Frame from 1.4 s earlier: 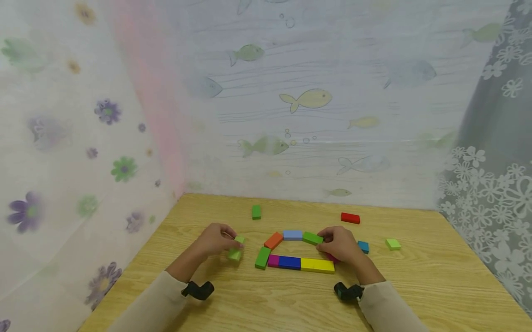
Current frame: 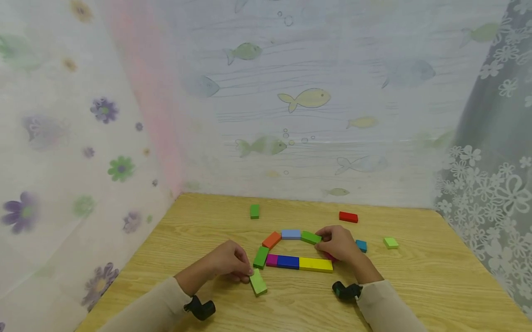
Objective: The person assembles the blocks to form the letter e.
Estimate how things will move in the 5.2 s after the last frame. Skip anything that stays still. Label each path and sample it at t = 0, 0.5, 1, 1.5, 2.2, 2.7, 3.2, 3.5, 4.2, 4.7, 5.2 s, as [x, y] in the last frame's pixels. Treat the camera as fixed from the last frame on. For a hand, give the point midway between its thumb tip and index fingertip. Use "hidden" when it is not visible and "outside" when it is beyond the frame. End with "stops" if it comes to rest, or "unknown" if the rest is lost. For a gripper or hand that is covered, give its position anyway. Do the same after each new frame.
left hand: [250, 272] [254, 271] [255, 270] [256, 271] [252, 257] [255, 251] [253, 236] [253, 216] [252, 215] [250, 216] [256, 216]

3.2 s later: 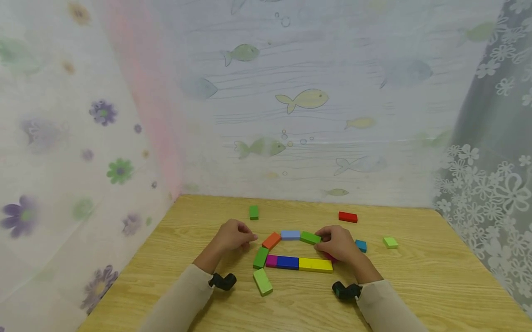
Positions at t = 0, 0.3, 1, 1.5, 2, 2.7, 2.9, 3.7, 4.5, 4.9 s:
green rectangular block: [254, 212] [254, 212] [254, 210] [254, 211] [261, 212] [274, 221] [276, 227] [284, 261] [289, 294] [286, 301]
left hand: [253, 237] [252, 218] [251, 216] [250, 217] [256, 218] [266, 224] [268, 231] [274, 262] [278, 292] [275, 297]

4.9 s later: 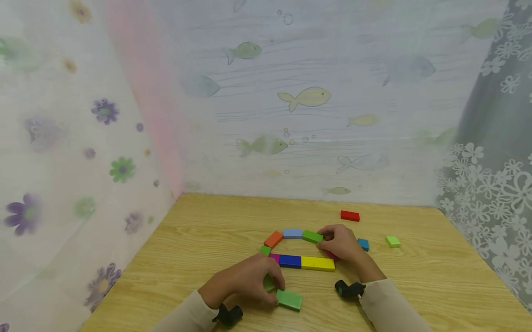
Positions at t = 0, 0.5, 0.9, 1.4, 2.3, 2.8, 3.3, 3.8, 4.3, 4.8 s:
right hand: [315, 239] [315, 240] [314, 240] [314, 240] [314, 239] [314, 239] [314, 235] [326, 222] [343, 211] [350, 216]

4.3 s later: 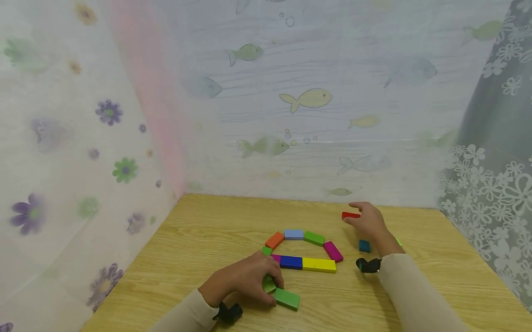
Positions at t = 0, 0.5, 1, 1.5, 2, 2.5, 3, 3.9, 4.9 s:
red rectangular block: [351, 216] [351, 217] [351, 217] [351, 217] [352, 218] [352, 219] [349, 228] [336, 255] [317, 297]
right hand: [344, 212] [352, 218] [353, 219] [354, 218] [355, 219] [354, 221] [352, 230] [339, 257] [320, 295]

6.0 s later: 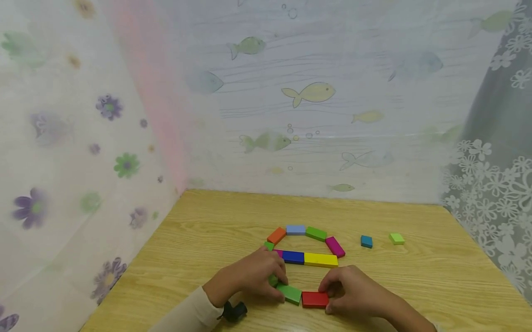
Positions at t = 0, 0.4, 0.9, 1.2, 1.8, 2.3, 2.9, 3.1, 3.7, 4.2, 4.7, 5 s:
right hand: [320, 301] [320, 301] [319, 301] [319, 294] [332, 265] [350, 240] [362, 238] [364, 239] [365, 242] stops

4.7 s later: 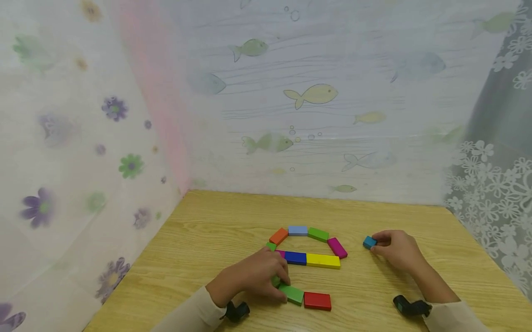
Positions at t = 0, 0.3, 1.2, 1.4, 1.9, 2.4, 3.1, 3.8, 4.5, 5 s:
small teal square block: [370, 243] [369, 245] [357, 263] [354, 270] [347, 284] [342, 293] [339, 296] stops
right hand: [369, 243] [368, 246] [354, 264] [351, 271] [345, 285] [340, 294] [336, 298] [335, 298] [336, 295] [345, 264]

